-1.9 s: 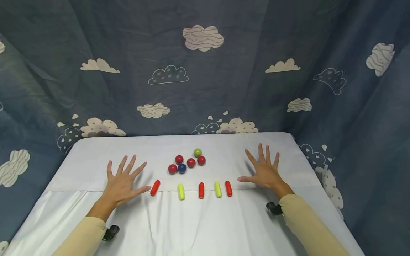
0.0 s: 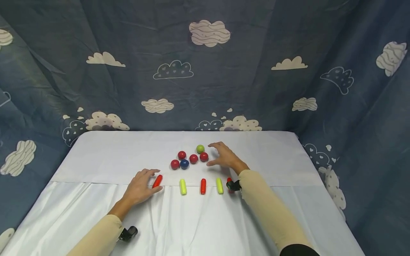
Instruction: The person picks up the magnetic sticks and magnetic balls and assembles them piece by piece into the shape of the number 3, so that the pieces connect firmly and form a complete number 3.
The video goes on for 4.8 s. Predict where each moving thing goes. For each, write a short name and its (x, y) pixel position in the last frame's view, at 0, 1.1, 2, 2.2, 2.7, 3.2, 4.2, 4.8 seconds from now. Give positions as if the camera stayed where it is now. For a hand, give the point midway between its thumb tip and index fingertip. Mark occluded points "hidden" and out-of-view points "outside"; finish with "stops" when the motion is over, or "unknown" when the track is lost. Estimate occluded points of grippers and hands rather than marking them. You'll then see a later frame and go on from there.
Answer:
red magnetic stick: (158, 181) (158, 182) (162, 183) (164, 185) (172, 192) (182, 199) (195, 205) (200, 205)
left hand: (167, 178) (167, 179) (169, 183) (172, 184) (181, 192) (191, 200) (204, 206) (209, 206)

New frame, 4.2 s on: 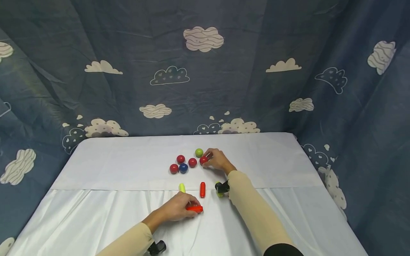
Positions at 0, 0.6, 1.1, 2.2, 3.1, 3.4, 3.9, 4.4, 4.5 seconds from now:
red magnetic ball: (204, 161) (203, 161) (204, 161) (206, 157) (214, 168) (216, 175) (217, 187) (218, 202) (217, 203)
right hand: (209, 160) (209, 160) (210, 160) (211, 155) (217, 168) (219, 174) (221, 188) (222, 201) (221, 203)

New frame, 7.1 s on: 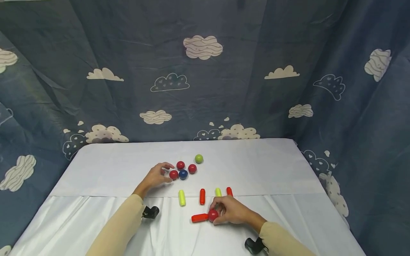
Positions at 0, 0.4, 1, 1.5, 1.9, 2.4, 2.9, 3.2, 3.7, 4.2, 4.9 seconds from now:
red magnetic ball: (174, 175) (173, 176) (170, 175) (167, 180) (167, 186) (168, 196) (179, 205) (181, 210) (184, 214) (185, 216) hidden
left hand: (179, 174) (182, 175) (179, 175) (176, 180) (177, 186) (179, 196) (188, 207) (191, 211) (194, 214) (196, 215) (206, 214)

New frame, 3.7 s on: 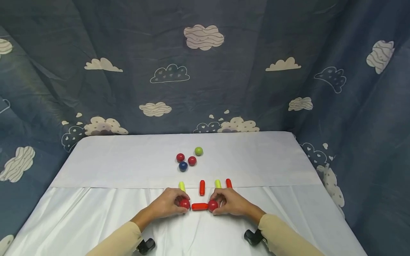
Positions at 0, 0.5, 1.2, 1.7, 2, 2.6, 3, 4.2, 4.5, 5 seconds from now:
yellow-green magnetic stick: (218, 184) (218, 184) (218, 184) (218, 184) (218, 184) (217, 188) (217, 188) (212, 186) (212, 188) (213, 191)
left hand: (195, 205) (197, 206) (206, 205) stops
right hand: (217, 206) (217, 206) (217, 206) (221, 198) (224, 187) (221, 183) (221, 185) (216, 181) (216, 184) (217, 187)

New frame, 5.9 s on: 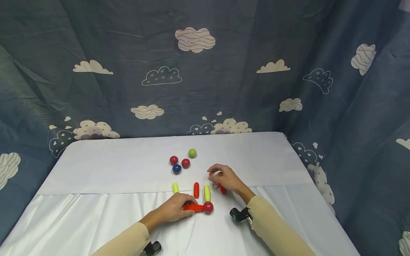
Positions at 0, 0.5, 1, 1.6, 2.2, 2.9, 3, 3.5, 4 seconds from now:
green magnetic ball: (192, 154) (192, 154) (192, 154) (192, 153) (196, 154) (204, 164) (204, 166) (206, 173) (207, 178)
right hand: (214, 174) (209, 160) (203, 152) (196, 153) (199, 154) (207, 163) (208, 165) (209, 171) (210, 176)

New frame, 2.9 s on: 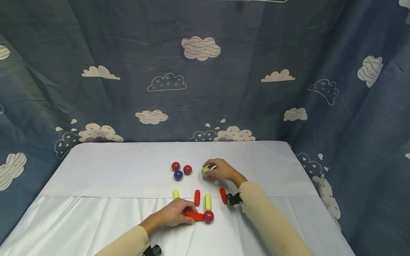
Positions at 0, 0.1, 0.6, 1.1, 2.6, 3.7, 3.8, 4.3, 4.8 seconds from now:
green magnetic ball: (206, 171) (206, 173) (207, 180) (208, 186) (207, 189) stops
red magnetic stick: (224, 196) (224, 196) (224, 196) (224, 196) (224, 196) (224, 196) (224, 196) (224, 193) (218, 183)
right hand: (209, 170) (209, 172) (211, 178) (211, 184) (210, 186) (225, 190) (226, 190) (227, 189) (221, 178)

